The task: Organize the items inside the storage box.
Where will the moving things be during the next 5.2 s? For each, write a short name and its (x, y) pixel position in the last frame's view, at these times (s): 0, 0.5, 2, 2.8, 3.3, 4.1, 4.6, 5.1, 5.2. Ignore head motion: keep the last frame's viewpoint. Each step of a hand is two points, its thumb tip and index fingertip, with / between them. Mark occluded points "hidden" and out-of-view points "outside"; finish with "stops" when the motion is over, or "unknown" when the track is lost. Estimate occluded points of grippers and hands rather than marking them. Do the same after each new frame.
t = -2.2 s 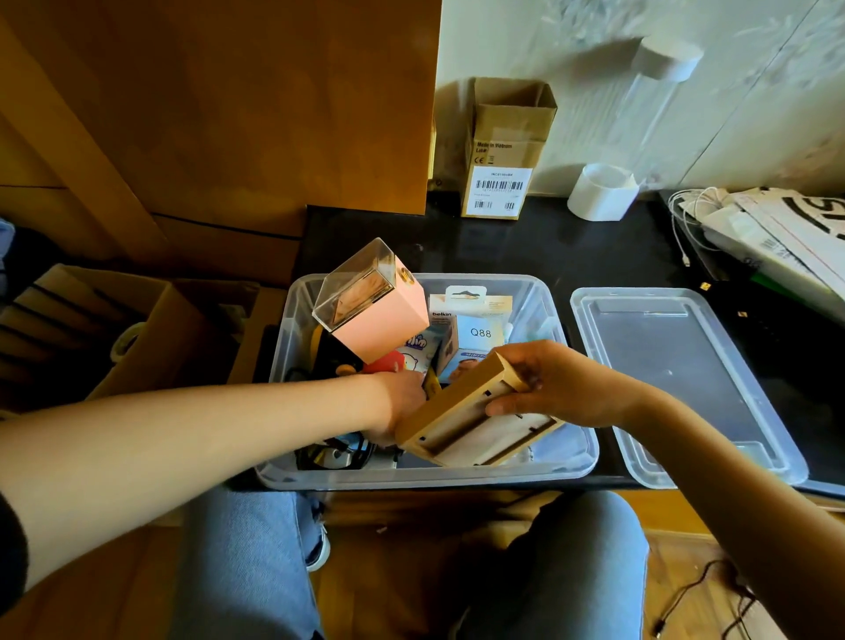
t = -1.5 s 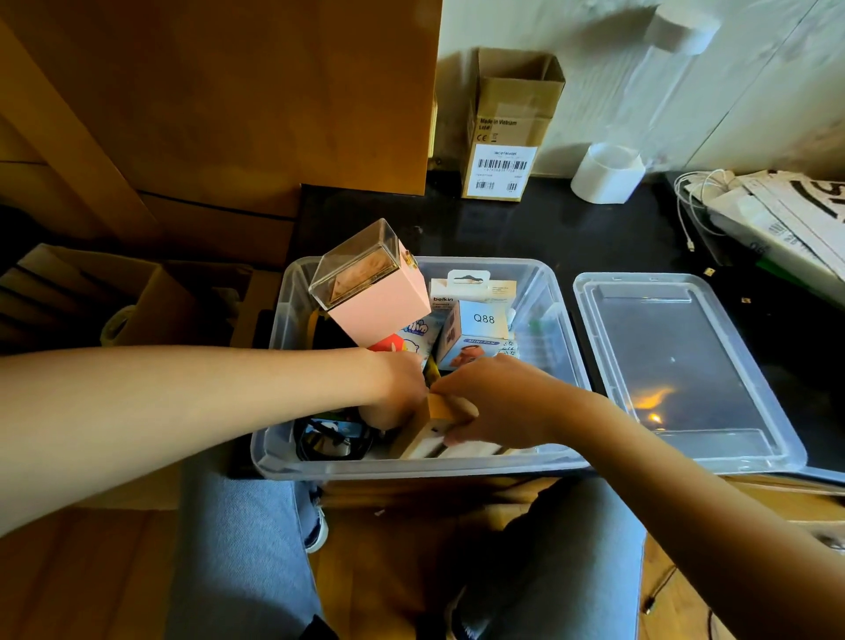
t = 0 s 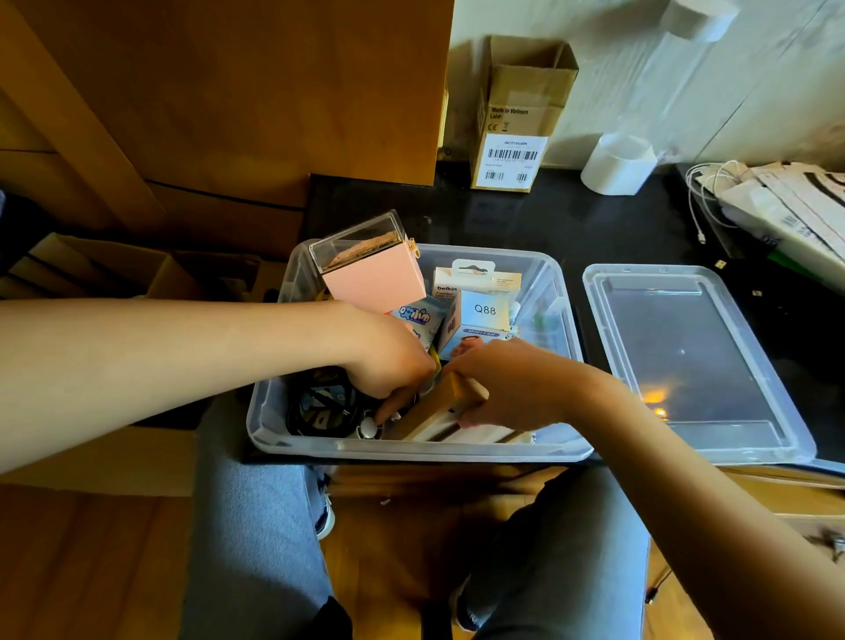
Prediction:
black and gold battery: hidden hidden hidden hidden hidden (432, 385) (472, 371) (518, 354) (536, 347)
left hand: (395, 394)/(386, 412) (393, 369)/(392, 401) (416, 422)/(402, 400) (378, 397)/(378, 400) (364, 397)/(376, 407) (400, 360)/(416, 375) (434, 411)/(434, 407) (467, 346)/(469, 359) (482, 356)/(491, 367)
right hand: (446, 412)/(441, 388) (460, 411)/(440, 408) (433, 406)/(435, 392) (403, 405)/(395, 415) (388, 415)/(368, 417) (471, 356)/(457, 367) (436, 383)/(449, 372) (509, 353)/(534, 354) (525, 351)/(549, 357)

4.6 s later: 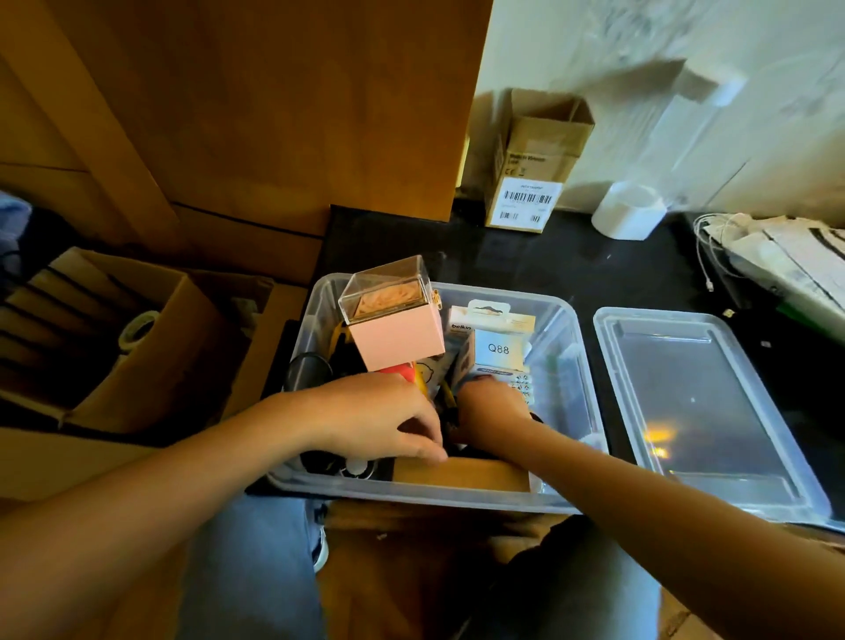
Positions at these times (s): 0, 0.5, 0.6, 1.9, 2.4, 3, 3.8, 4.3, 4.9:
black wired mouse: (521, 437) (525, 436) (525, 436) (522, 447) (468, 426) stops
black and gold battery: (490, 414) (536, 400) (554, 394) (550, 396) (526, 417) hidden hidden hidden (516, 415)
left hand: (450, 454)/(449, 449) (485, 388)/(486, 401) (499, 399)/(506, 409) (526, 468)/(528, 455) (445, 413)/(424, 419) (434, 423)/(430, 420) (448, 430)/(442, 416) (453, 470)/(446, 456) (466, 445)/(460, 453)
right hand: (448, 419)/(460, 409) (526, 396)/(549, 398) (542, 395)/(565, 402) (539, 384)/(547, 371) (532, 387)/(532, 368) (525, 421)/(518, 416) (514, 422)/(515, 424) (477, 462)/(468, 462) (496, 356)/(522, 371)

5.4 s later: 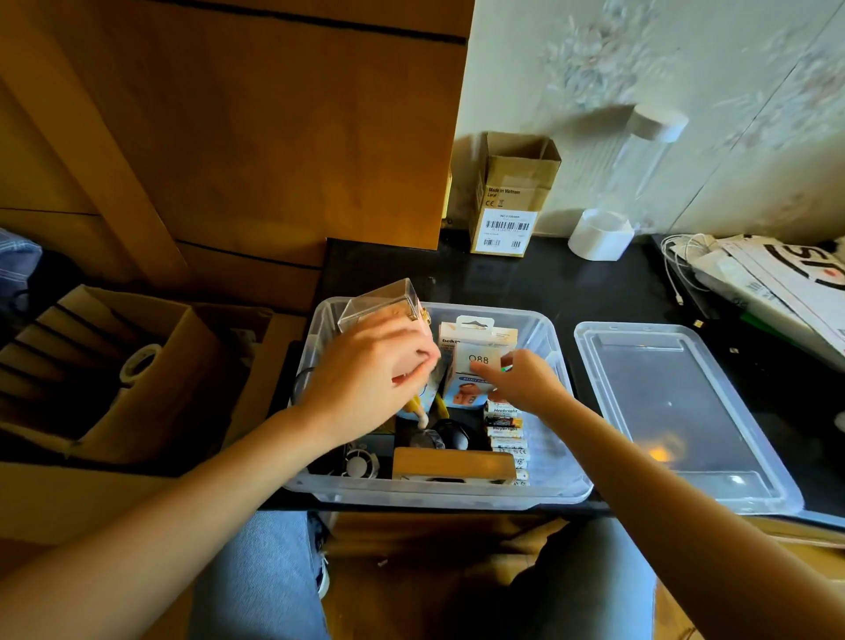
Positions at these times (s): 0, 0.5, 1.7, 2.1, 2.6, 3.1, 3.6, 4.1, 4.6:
pink box with clear lid: (385, 317) (401, 328) (496, 332) (488, 351) (507, 337) stops
cartoon boy figurine in red shirt: (412, 405) (412, 405) (412, 405) (412, 405) (391, 385) (394, 383) (407, 381) (455, 422) (444, 416)
small blue Q88 box: (473, 375) (472, 373) hidden hidden (471, 393) stops
left hand: (432, 362)/(434, 354) (410, 372)/(394, 283) (476, 330)/(460, 305) (488, 355)/(463, 317) (399, 358)/(398, 341) (395, 406)/(405, 357) (419, 414)/(434, 362) (477, 416)/(472, 401) (410, 356)/(410, 326)
right hand: (469, 364)/(483, 365) (475, 380)/(480, 369) (529, 313)/(508, 315) (518, 333)/(505, 317) (516, 327)/(545, 301) (526, 337)/(548, 308) (540, 334)/(554, 304) (530, 334)/(547, 306) (533, 333)/(556, 306)

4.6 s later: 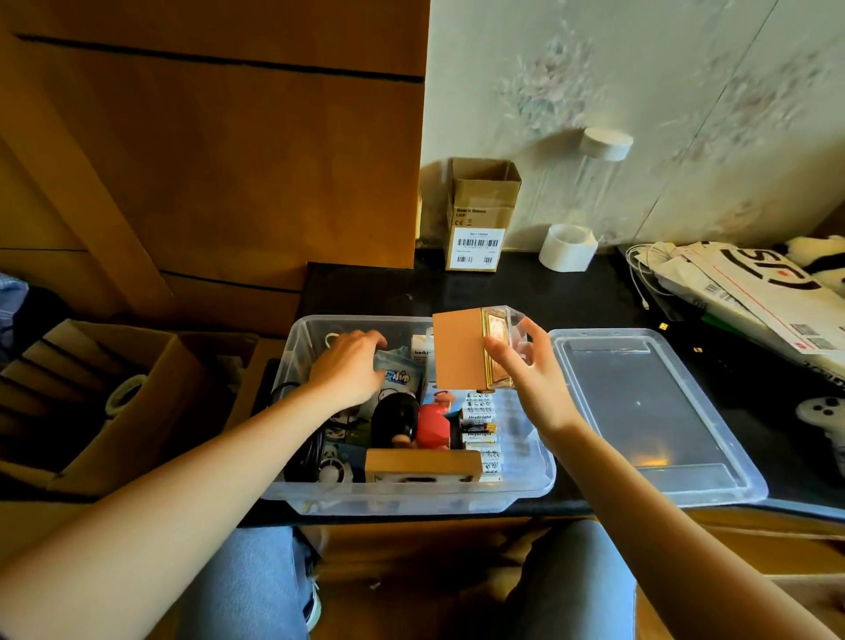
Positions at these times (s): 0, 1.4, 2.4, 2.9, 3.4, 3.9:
cartoon boy figurine in red shirt: (417, 424) (417, 424) (425, 420) (365, 373) (375, 363) (364, 375)
light blue wipes packet: (395, 376) (361, 369) (387, 366) stops
left hand: (384, 368)/(384, 340) (354, 339)/(338, 355) (427, 441)/(434, 398) (376, 357)/(355, 342) (377, 331)/(352, 336) (375, 352)/(345, 334)

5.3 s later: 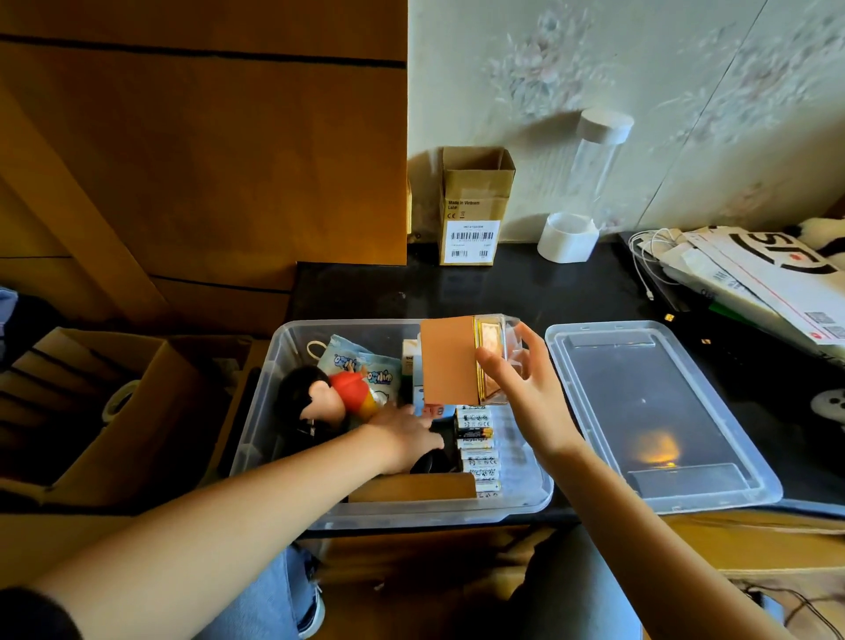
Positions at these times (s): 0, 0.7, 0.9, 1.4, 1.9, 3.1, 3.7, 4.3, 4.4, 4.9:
pink box with clear lid: (466, 360) (465, 358) (467, 355) (464, 355) (455, 360) (451, 358) (412, 363) (385, 377) (379, 387) (398, 374)
black wired mouse: (433, 457) (434, 452) (426, 425) (344, 351) (312, 347) (332, 350) (312, 364) stops
left hand: (433, 450)/(432, 441) (422, 466)/(422, 442) (435, 443)/(437, 410) (366, 358)/(352, 320) (322, 325)/(316, 318) (345, 345)/(337, 327) (343, 462)/(347, 459) (298, 438)/(333, 429) (303, 428)/(331, 418) (324, 460)/(329, 459)
right hand: (483, 349)/(511, 316) (482, 350)/(511, 314) (486, 348)/(514, 312) (480, 347)/(505, 317) (471, 350)/(500, 315) (466, 347)/(491, 312) (429, 344)/(453, 322) (398, 340)/(405, 341) (393, 348)/(398, 353) (414, 344)/(418, 344)

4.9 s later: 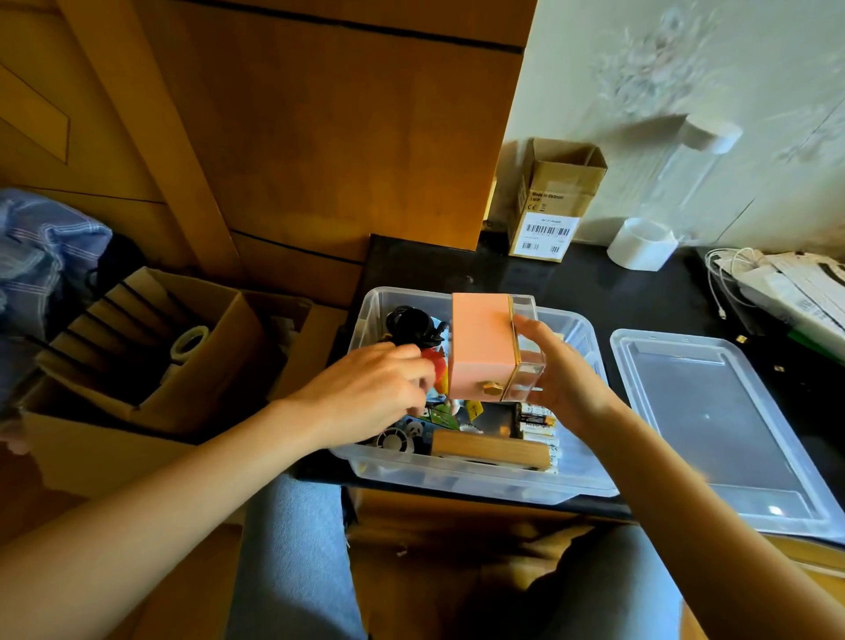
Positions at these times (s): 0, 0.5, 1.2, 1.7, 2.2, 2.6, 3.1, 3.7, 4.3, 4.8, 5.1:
pink box with clear lid: (494, 347) (508, 358) (470, 371) (395, 397) (413, 392) stops
small white handheld fan: (393, 441) (397, 439) (392, 330) (439, 274) (481, 328) (522, 392) (506, 413) (520, 406) stops
white retail box with hang tab: (540, 329) (540, 329) (540, 329) (540, 329) (540, 329) (540, 329) (540, 329) (540, 329) (577, 334) (564, 323) (552, 320)
left hand: (413, 416)/(419, 416) (406, 448)/(383, 423) (375, 279)/(365, 301) (403, 225)/(404, 252) (486, 286)/(477, 287) (550, 362)/(520, 357) (534, 378)/(504, 357) (507, 390)/(499, 384) (487, 354)/(482, 336) (454, 351)/(480, 328) (441, 358)/(430, 350)
right hand: (513, 321)/(504, 325) (525, 326)/(520, 332) (480, 347)/(472, 352) (408, 381)/(427, 339) (514, 376)/(523, 341) (505, 383)/(519, 369) (536, 399)/(540, 399) (513, 402)/(531, 406) (561, 373)/(560, 337) (551, 358)/(521, 305) (540, 358)/(512, 310)

